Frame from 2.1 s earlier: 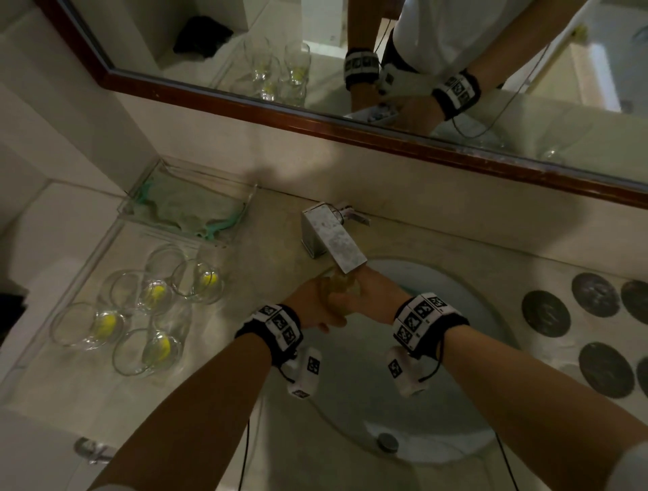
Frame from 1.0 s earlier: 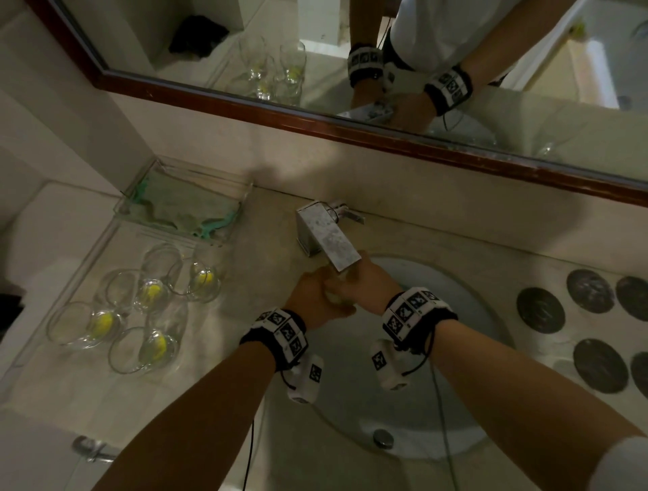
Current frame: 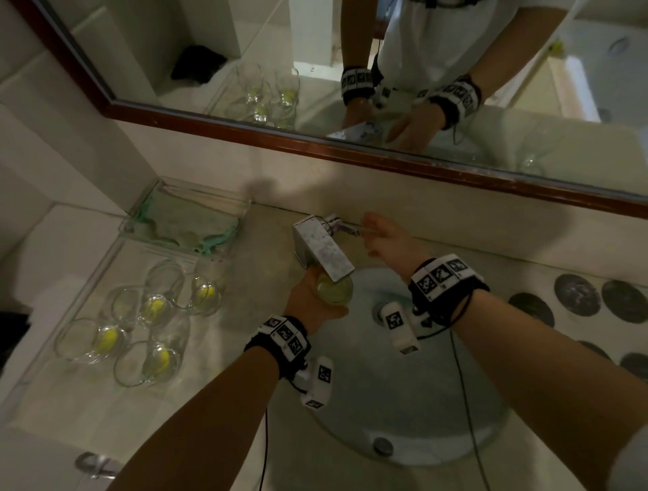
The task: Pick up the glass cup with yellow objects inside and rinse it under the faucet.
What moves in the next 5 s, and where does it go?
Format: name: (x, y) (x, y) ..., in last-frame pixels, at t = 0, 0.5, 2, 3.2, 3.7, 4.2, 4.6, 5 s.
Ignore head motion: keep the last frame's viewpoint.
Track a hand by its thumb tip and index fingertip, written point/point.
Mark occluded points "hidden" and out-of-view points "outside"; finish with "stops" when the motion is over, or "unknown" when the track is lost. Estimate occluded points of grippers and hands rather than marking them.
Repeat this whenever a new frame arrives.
clear glass cup: (334, 289) (334, 288) (412, 318) (416, 306) (439, 284) (638, 355) outside outside
left hand: (354, 311)/(333, 271) (356, 308)/(332, 269) (410, 350)/(399, 302) (408, 350)/(423, 316) (436, 328)/(436, 268) outside outside outside/(635, 405)
right hand: (364, 241)/(362, 215) (360, 254)/(352, 229) (428, 318)/(442, 311) (415, 298)/(433, 273) (466, 290)/(468, 267) outside unknown

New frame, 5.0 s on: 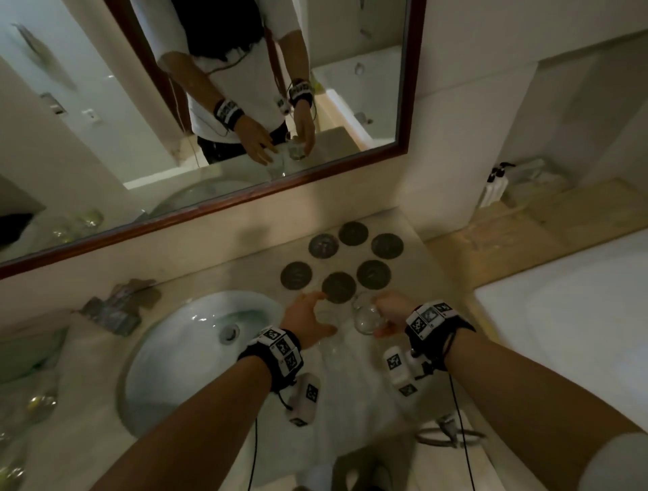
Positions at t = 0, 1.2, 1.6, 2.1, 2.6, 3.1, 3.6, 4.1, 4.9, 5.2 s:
clear glass cup with yellow contents: (38, 403) (38, 403) (38, 403) (38, 403) (38, 403) (44, 401) (109, 381) (149, 360) (150, 345) (149, 342)
left hand: (336, 329)/(324, 296) (318, 322)/(306, 297) (215, 322)/(211, 302) outside/(0, 380) outside outside (83, 409)/(89, 372) (143, 376)/(137, 347) (153, 348)/(137, 335) (150, 344)/(140, 331)
right hand: (372, 306)/(370, 303) (361, 292)/(364, 286) (253, 283)/(255, 274) (30, 354)/(48, 348) (0, 401)/(15, 383) (31, 400)/(33, 387) (101, 370)/(109, 355) (139, 346)/(144, 336) (124, 296)/(116, 295) (129, 296)/(120, 297)

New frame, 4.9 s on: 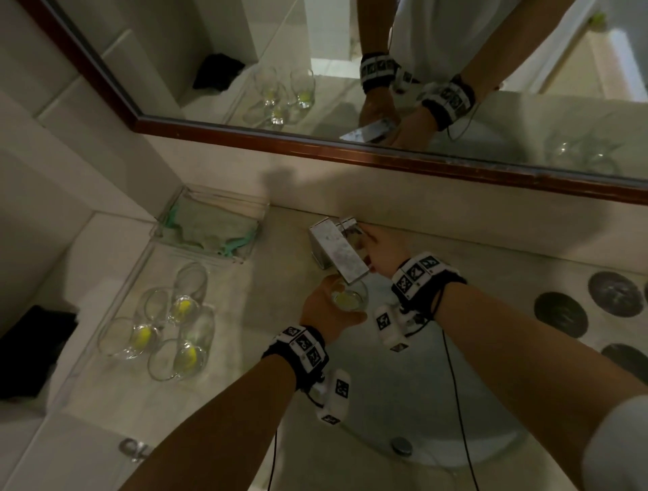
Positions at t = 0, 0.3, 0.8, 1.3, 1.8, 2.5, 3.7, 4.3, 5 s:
clear glass cup with yellow contents: (348, 297) (352, 294) (353, 292) (353, 290) (353, 292) (359, 300) (363, 298) (362, 299) (368, 298)
left hand: (367, 314)/(344, 280) (373, 313)/(349, 278) (373, 310)/(352, 276) (374, 305)/(352, 271) (374, 311)/(356, 273) (361, 307)/(362, 301) (369, 315)/(373, 319) (363, 317)/(370, 323) (356, 321)/(356, 285)
right hand: (360, 235)/(347, 227) (364, 238)/(348, 231) (369, 236)/(353, 229) (368, 239)/(354, 235) (365, 277)/(362, 279) (362, 284)/(361, 285) (370, 292)/(364, 287) (364, 297)/(359, 291) (374, 289)/(369, 290)

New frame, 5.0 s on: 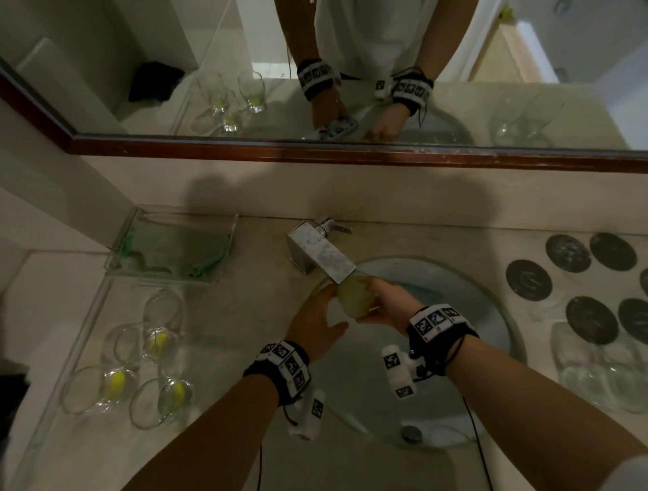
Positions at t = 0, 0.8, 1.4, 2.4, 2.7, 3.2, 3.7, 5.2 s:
clear glass cup with yellow contents: (356, 295) (349, 301) (347, 300) (336, 304) (336, 304) (337, 302) (335, 303) (342, 295)
left hand: (351, 321)/(344, 284) (361, 331)/(356, 300) (352, 308)/(346, 296) (352, 316)/(339, 288) (346, 334)/(343, 314) (339, 310)/(329, 285) (349, 330)/(342, 299) (366, 303)/(350, 281)
right hand: (363, 285)/(357, 287) (340, 311)/(340, 280) (342, 290)/(354, 278) (326, 286)/(337, 290) (326, 311)/(330, 284) (328, 282)/(342, 284) (325, 300)/(337, 284) (349, 280)/(342, 292)

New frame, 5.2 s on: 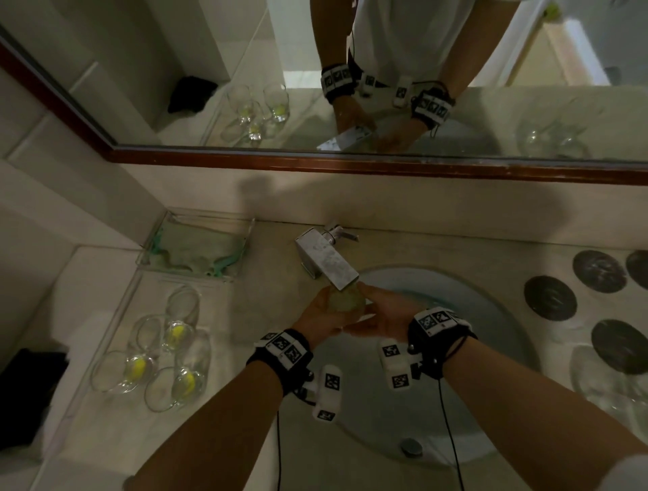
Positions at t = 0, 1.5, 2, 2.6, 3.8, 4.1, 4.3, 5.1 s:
clear glass cup with yellow contents: (345, 302) (339, 301) (350, 292) (358, 307) (436, 321) (469, 318) (545, 329) outside
left hand: (365, 311)/(354, 288) (354, 319)/(341, 294) (364, 303)/(348, 283) (375, 325)/(350, 300) (418, 297)/(420, 306) (465, 306)/(466, 310) (530, 320)/(538, 337) outside
right hand: (353, 287)/(347, 298) (342, 292)/(351, 284) (365, 260)/(367, 230) (375, 283)/(365, 249) (442, 353)/(466, 334) (463, 343)/(484, 332) (523, 363)/(546, 344) outside

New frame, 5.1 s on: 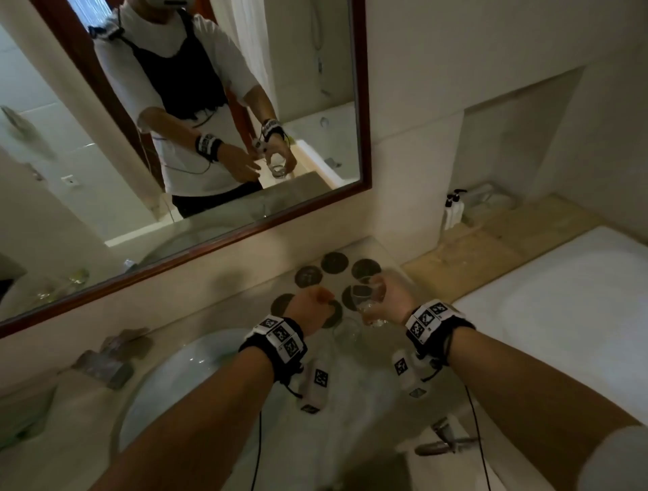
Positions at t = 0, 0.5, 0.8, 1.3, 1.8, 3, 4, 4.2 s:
clear glass cup with yellow contents: (369, 302) (373, 320) (372, 321) (377, 318) hidden hidden hidden (249, 374)
clear glass cup with yellow contents: outside outside outside outside outside outside outside (88, 453)
left hand: (330, 307)/(332, 298) (320, 335)/(317, 322) (318, 336)/(317, 328) (316, 327)/(314, 319) (244, 332)/(245, 321) outside outside/(21, 483) (88, 485)/(84, 439)
right hand: (364, 315)/(372, 284) (370, 337)/(374, 306) (372, 340)/(373, 306) (366, 334)/(376, 292) (292, 302)/(301, 278) outside (35, 481)/(38, 475) (90, 437)/(91, 432)

